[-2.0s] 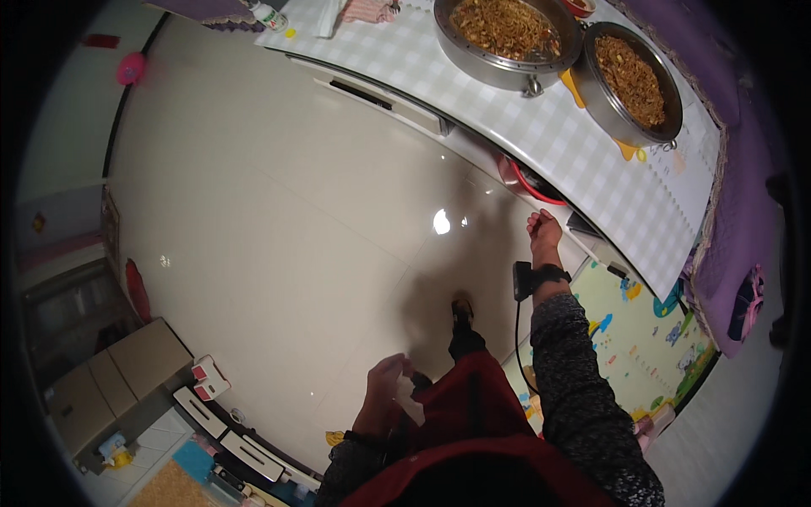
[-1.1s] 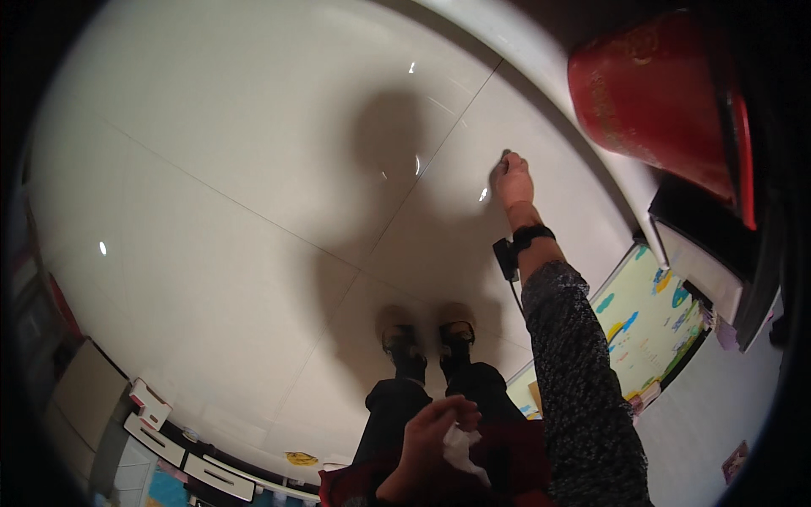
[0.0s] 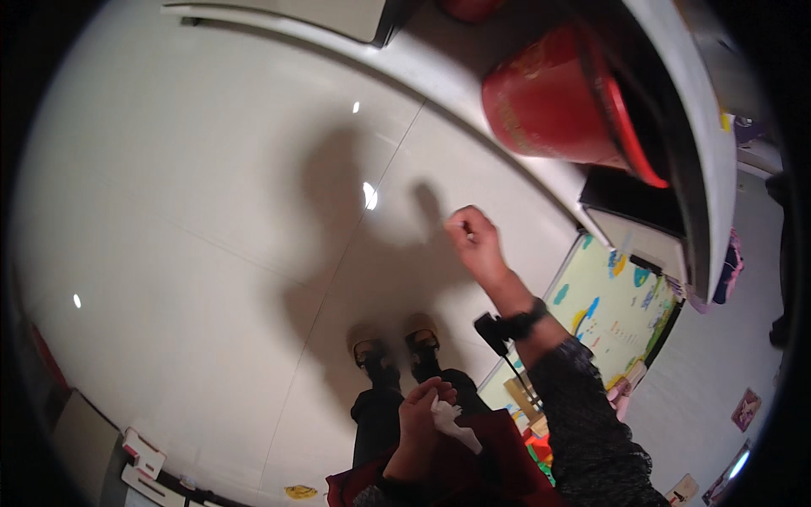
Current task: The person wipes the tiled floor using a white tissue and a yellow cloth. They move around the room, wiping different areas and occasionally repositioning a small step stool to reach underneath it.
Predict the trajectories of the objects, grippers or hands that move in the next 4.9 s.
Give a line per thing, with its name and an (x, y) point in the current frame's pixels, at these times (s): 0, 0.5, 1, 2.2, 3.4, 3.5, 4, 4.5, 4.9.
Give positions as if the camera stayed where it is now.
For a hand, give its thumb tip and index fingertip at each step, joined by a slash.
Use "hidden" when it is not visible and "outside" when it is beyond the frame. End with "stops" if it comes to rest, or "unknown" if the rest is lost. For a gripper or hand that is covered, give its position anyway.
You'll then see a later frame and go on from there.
white tissue: (451, 422) (468, 412) (473, 415) (495, 396) outside outside outside outside outside
tiny dark scrap of debris: (469, 232) (629, 144) hidden hidden hidden hidden hidden hidden hidden
left hand: (433, 389)/(439, 379) (450, 377)/(456, 368) (457, 379)/(462, 370) (465, 358)/(467, 345) outside outside outside outside outside
right hand: (455, 224)/(454, 225) (634, 146)/(638, 150) (614, 137)/(621, 134) (552, 196)/(547, 168) outside outside outside outside outside

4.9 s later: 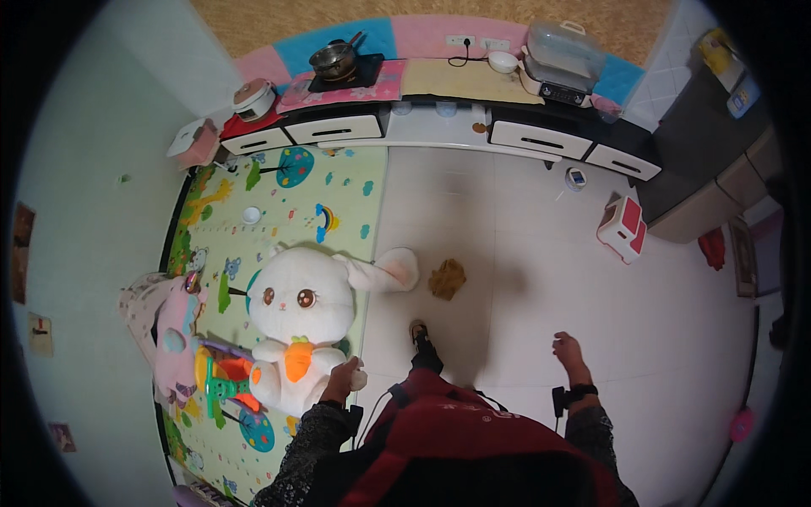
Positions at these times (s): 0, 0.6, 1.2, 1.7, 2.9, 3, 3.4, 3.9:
white tissue: (359, 378) (385, 289) hidden hidden (420, 263) (425, 265) (430, 264) (426, 244)
yellow cloth: (446, 279) (446, 279) (446, 279) (444, 275) (409, 187) (466, 183) (540, 260) (501, 188)
left hand: (355, 361)/(360, 363) (387, 266)/(389, 276) (408, 303)/(409, 297) (382, 297)/(384, 292) (418, 262)/(417, 261) (423, 262)/(423, 263) (429, 260)/(428, 262) (418, 240)/(425, 247)
right hand: (553, 345)/(553, 339) (527, 326)/(527, 323) (475, 304)/(474, 303) (442, 292)/(461, 286) (417, 196)/(416, 186) (469, 194)/(474, 183) (541, 262)/(545, 264) (496, 185)/(508, 184)

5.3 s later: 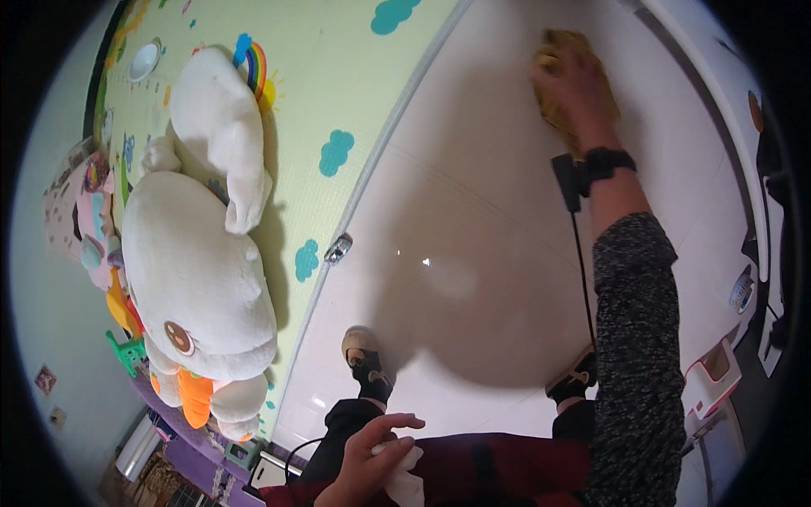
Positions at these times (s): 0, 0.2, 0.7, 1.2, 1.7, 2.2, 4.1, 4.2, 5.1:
white tissue: (404, 475) (413, 482) (471, 457) (530, 491) outside outside outside outside outside
yellow cloth: (570, 82) (469, 139) (534, 274) (670, 281) (356, 286) (497, 379) (401, 395) (411, 399) (468, 402)
left hand: (408, 445)/(413, 422) (418, 446)/(423, 426) (475, 423)/(469, 412) (532, 463)/(533, 455) (483, 489)/(486, 478) (500, 488)/(503, 480) (519, 501)/(521, 494) (519, 502)/(521, 495) (539, 495)/(543, 489)
right hand: (530, 75)/(556, 45) (441, 178)/(435, 137) (529, 298)/(521, 283) (663, 266)/(683, 255) (372, 293)/(348, 279) (500, 398)/(489, 395) (419, 402)/(406, 401) (431, 405)/(418, 404) (484, 408)/(462, 407)

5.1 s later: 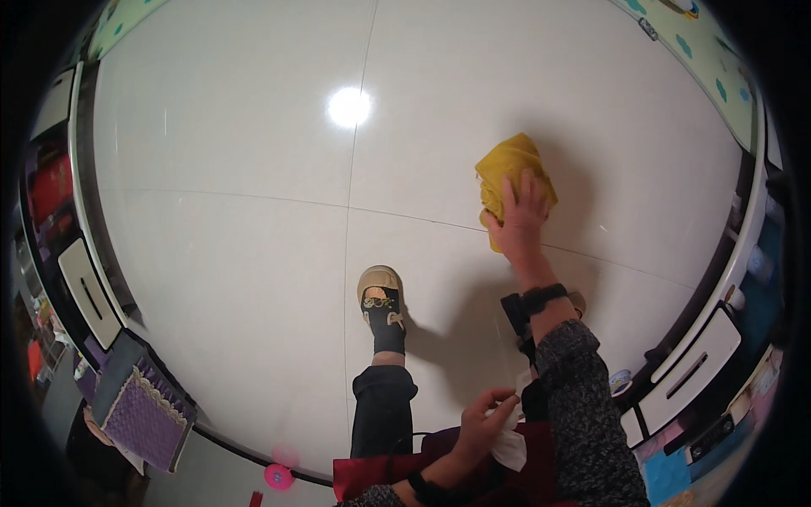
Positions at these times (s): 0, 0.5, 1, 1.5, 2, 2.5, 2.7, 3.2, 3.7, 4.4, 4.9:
white tissue: (508, 441) (476, 443) (466, 446) (482, 446) (506, 418) (555, 430) (562, 440) (531, 447) (546, 443) (542, 436) (543, 434)
yellow cloth: (513, 181) (520, 111) (431, 231) (465, 253) (641, 274) (651, 314) (615, 349) (574, 360) (624, 340) (594, 372) (613, 320)
small round blue and white container: (620, 382) (620, 382) (620, 382) (620, 382) (620, 382) (620, 382) (620, 382) (620, 382) (620, 382) (598, 414) (592, 415)
left hand: (512, 401)/(512, 393) (469, 397)/(476, 391) (458, 398)/(465, 392) (480, 409)/(483, 405) (517, 386)/(514, 383) (562, 404)/(558, 401) (568, 415)/(565, 412) (540, 421)/(538, 419) (553, 417)/(551, 415) (548, 412)/(544, 411) (550, 410)/(546, 409)
right hand: (496, 214)/(508, 177) (497, 115)/(518, 89) (432, 258)/(410, 247) (459, 275)/(451, 262) (628, 285)/(639, 267) (651, 316)/(660, 317) (608, 349)/(620, 348) (561, 365)/(575, 357) (619, 342)/(631, 337) (606, 371)/(608, 368) (604, 330)/(610, 320)

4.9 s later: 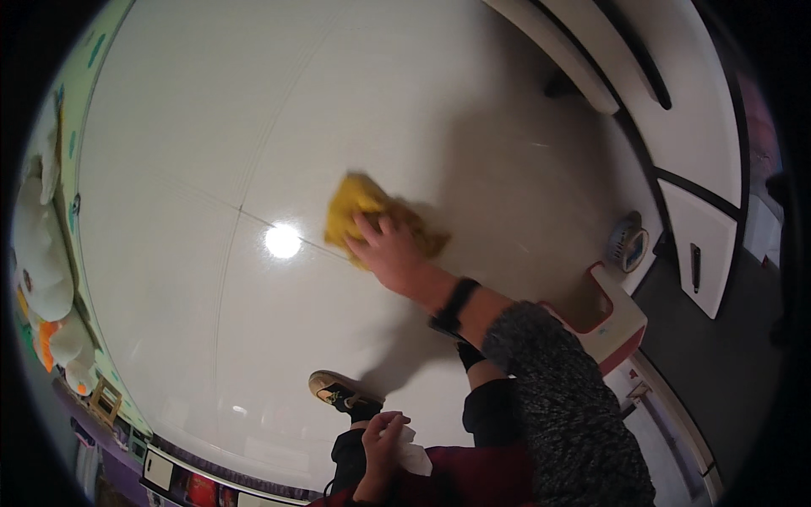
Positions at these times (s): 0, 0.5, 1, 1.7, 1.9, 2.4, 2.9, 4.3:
white tissue: (413, 454) (391, 464) (408, 463) (407, 466) (403, 467) (394, 465) (394, 477) hidden
yellow cloth: (371, 217) (507, 120) (288, 266) (413, 77) (393, 53) (435, 54) (266, 228) (337, 377)
left hand: (399, 420)/(401, 417) (374, 428)/(378, 423) (387, 428)/(391, 425) (386, 440)/(389, 438) (379, 438)/(383, 436) (372, 437)/(379, 435) (372, 448)/(375, 444) (494, 496)/(497, 489)
right hand: (377, 245)/(358, 232) (502, 118)/(502, 87) (298, 292)/(283, 286) (411, 66)/(416, 39) (372, 43)/(390, 20) (430, 40)/(430, 33) (280, 239)/(258, 229) (341, 377)/(334, 378)

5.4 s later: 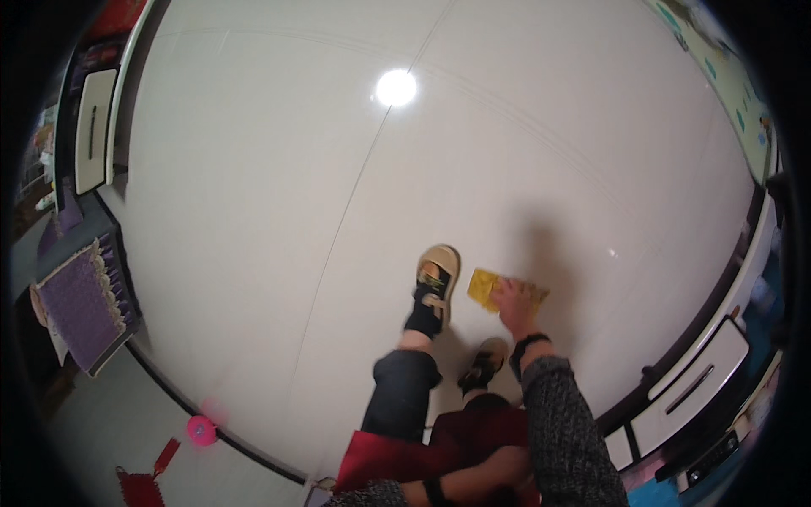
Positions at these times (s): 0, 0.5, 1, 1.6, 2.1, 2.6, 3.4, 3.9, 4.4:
yellow cloth: (502, 290) (523, 260) (357, 146) (438, 217) (311, 131) (418, 327) (530, 272) (529, 368) (574, 357)
left hand: (539, 474)/(537, 469) (456, 461)/(456, 457) (397, 450)/(396, 447) (425, 469)/(429, 463) (384, 442)/(389, 436) (418, 495)/(425, 491) (415, 481)/(419, 477) (418, 465)/(418, 460) (414, 462)/(412, 458)
right hand: (501, 302)/(496, 297) (518, 263)/(531, 252) (361, 157)/(351, 142) (446, 227)/(450, 202) (321, 156)/(315, 138) (413, 341)/(409, 332) (523, 280)/(545, 274) (538, 375)/(544, 376) (574, 353)/(586, 355)

